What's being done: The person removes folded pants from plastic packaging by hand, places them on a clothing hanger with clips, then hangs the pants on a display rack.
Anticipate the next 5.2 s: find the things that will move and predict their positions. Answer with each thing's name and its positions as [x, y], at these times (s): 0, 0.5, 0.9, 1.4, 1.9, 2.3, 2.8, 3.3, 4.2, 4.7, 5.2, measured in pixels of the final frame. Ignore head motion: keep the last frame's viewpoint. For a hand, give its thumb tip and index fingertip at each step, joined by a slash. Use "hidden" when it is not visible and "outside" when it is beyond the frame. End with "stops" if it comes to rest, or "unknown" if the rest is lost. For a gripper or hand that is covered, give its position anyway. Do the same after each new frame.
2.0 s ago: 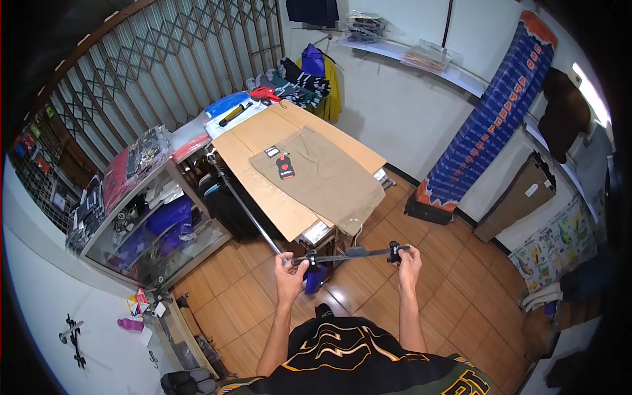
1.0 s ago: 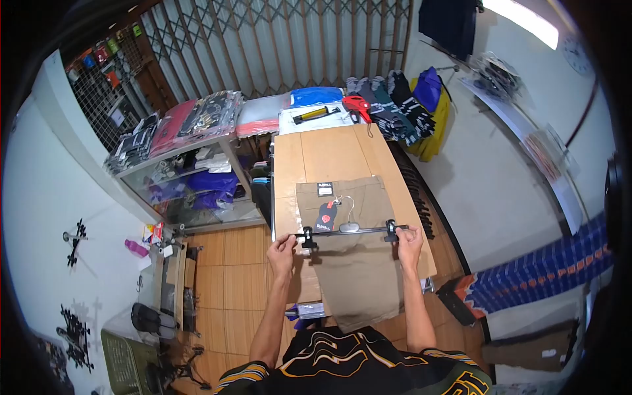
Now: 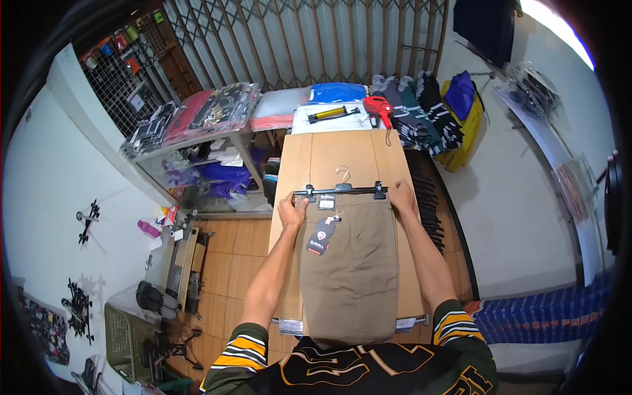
left hand: [307, 201]/[293, 193] [306, 203]/[292, 193] [307, 203]/[295, 196] [298, 192]/[301, 196] [297, 194]/[299, 197] [301, 201]/[294, 193] [309, 196]/[297, 181] [384, 166]/[372, 178] [383, 156]/[371, 171] [385, 159]/[373, 174] [385, 165]/[373, 177]
right hand: [389, 187]/[395, 184] [308, 194]/[312, 182] [307, 190]/[311, 179] [310, 170]/[312, 171] [307, 183]/[309, 178] [364, 190]/[375, 176] [380, 199]/[390, 193] stops

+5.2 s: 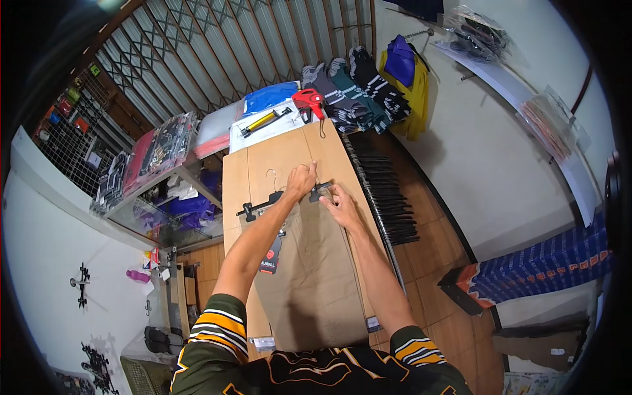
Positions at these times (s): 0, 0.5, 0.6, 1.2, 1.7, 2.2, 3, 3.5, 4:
black clip hanger: [278, 198] [280, 197] [279, 197] [285, 219] [317, 332] outside hidden hidden hidden
khaki pants with hang tag: [310, 271] [310, 274] [310, 272] [305, 289] [313, 362] outside hidden hidden hidden
left hand: [316, 162]/[309, 177] [273, 203]/[258, 195] [255, 219]/[232, 215] [240, 245]/[243, 238] [253, 343]/[258, 332] outside unknown
right hand: [321, 198]/[328, 192] [324, 198]/[326, 193] [324, 198]/[324, 190] [341, 227]/[344, 214] [383, 361]/[387, 345] outside unknown

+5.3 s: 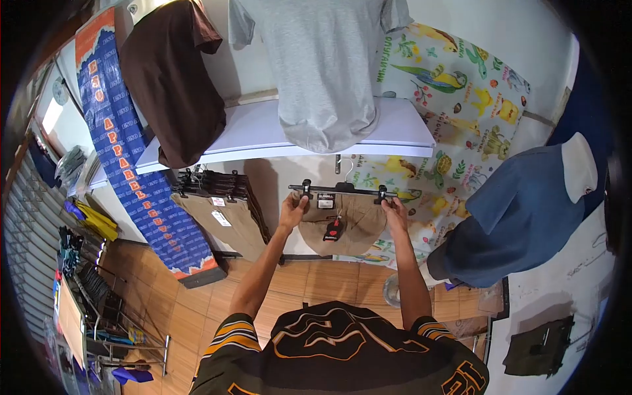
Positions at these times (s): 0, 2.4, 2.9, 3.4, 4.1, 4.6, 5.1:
black clip hanger: [344, 190] [330, 167] [330, 167] hidden hidden hidden hidden
khaki pants with hang tag: [343, 222] [328, 204] [328, 204] hidden hidden hidden hidden
left hand: [307, 196]/[306, 195] [218, 340]/[223, 342] [213, 369]/[217, 369] [188, 358]/[193, 360] [135, 328]/[137, 328] [105, 266]/[108, 267] [92, 232]/[94, 232]
right hand: [382, 202]/[384, 200] [275, 285]/[276, 286] [239, 313]/[242, 316] [195, 289]/[197, 292] [148, 269]/[150, 269] [93, 216]/[93, 209] [84, 185]/[81, 180]

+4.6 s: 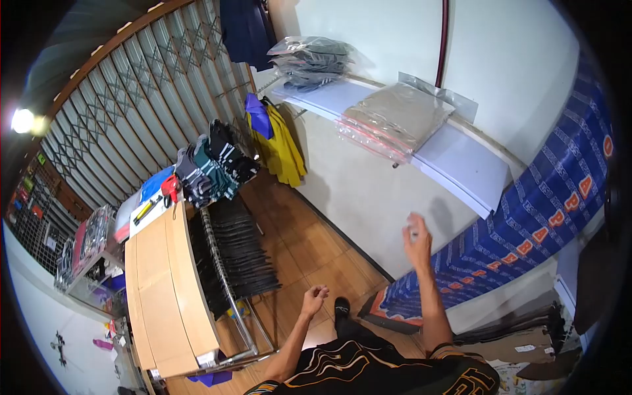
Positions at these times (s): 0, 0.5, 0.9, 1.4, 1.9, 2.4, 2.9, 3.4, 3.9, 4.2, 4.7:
folded khaki pants: hidden hidden hidden hidden hidden [383, 129] [384, 128] [379, 126] [341, 148] [252, 205] [174, 337]
clear plastic garment bag: hidden hidden hidden hidden hidden [382, 132] [383, 132] [377, 125] [337, 144] [249, 201] [173, 340]
stack of bagged khaki pants: [397, 120] [394, 118] [403, 105] [403, 104] [399, 109] [399, 109] [400, 108] [405, 106] [405, 108] [390, 119] [383, 121]
left hand: [324, 288]/[325, 287] [334, 216]/[335, 217] [356, 169]/[358, 169] [376, 141]/[369, 132] [376, 146]/[378, 145] [377, 128]/[379, 137] [384, 133]/[383, 137] [371, 118]/[372, 122] [307, 145]/[306, 141] [219, 201]/[225, 195] [167, 356]/[169, 353]
right hand: [405, 230]/[411, 216] [399, 140]/[399, 126] [407, 115]/[412, 113] [406, 116]/[413, 114] [400, 123]/[410, 115] [390, 131]/[405, 123] [398, 133]/[402, 120] [406, 123]/[408, 110] [404, 126]/[406, 114] [391, 143]/[397, 122] [292, 308]/[289, 294]

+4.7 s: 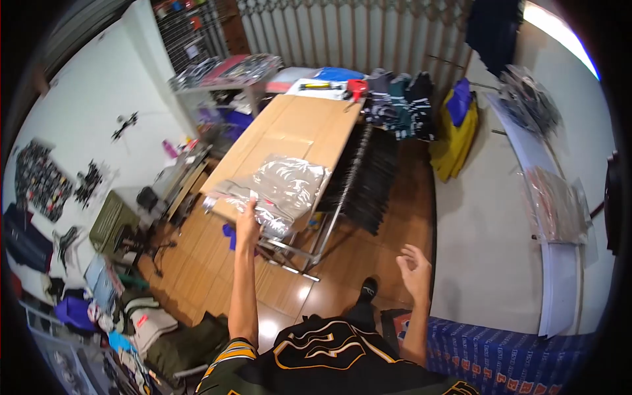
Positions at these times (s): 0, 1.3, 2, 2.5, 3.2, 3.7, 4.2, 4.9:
folded khaki pants: [276, 191] [268, 159] [269, 146] [266, 149] stops
clear plastic garment bag: [274, 192] [269, 162] [271, 150] [267, 152] stops
left hand: [253, 198]/[257, 198] [236, 190]/[235, 181] [238, 179]/[239, 175] [244, 186]/[245, 178] [266, 187]/[268, 187] [268, 190]/[269, 188] [273, 189]/[274, 189] [263, 190]/[264, 185]
right hand: [402, 258]/[409, 246] [288, 193]/[292, 188] [280, 193]/[287, 195] [281, 192]/[279, 194] [275, 193]/[275, 196] [280, 194]/[280, 196] [283, 194]/[285, 197] [272, 194]/[274, 198]

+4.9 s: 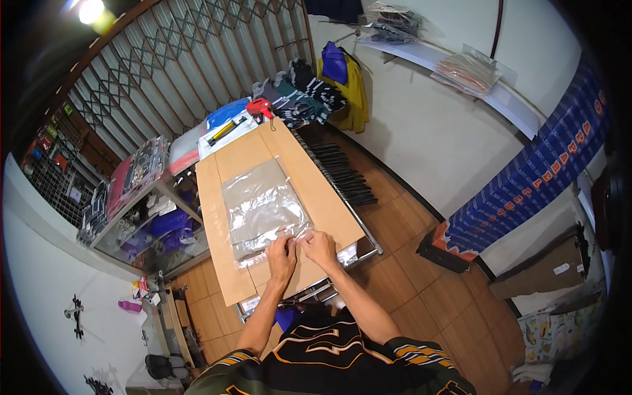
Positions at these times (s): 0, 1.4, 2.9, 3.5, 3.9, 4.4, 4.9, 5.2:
folded khaki pants: [265, 209] [265, 209] [258, 208] [264, 227] [266, 237] [267, 243] [266, 235] [264, 229]
clear plastic garment bag: [265, 211] [264, 208] [264, 211] [268, 222] [270, 230] [282, 233] [280, 223] [277, 219]
left hand: [294, 242]/[292, 237] [253, 255]/[251, 251] [235, 209]/[226, 200] [238, 195]/[230, 191] [239, 198]/[228, 190] [236, 199]/[229, 194] [231, 196]/[230, 195] [230, 183]/[230, 184]
right hand: [305, 238]/[308, 240] [305, 240]/[308, 241] [266, 253]/[266, 246] [278, 272]/[277, 268] [280, 286]/[278, 281] [284, 296]/[280, 290] [281, 279]/[280, 273] [272, 276]/[282, 260]

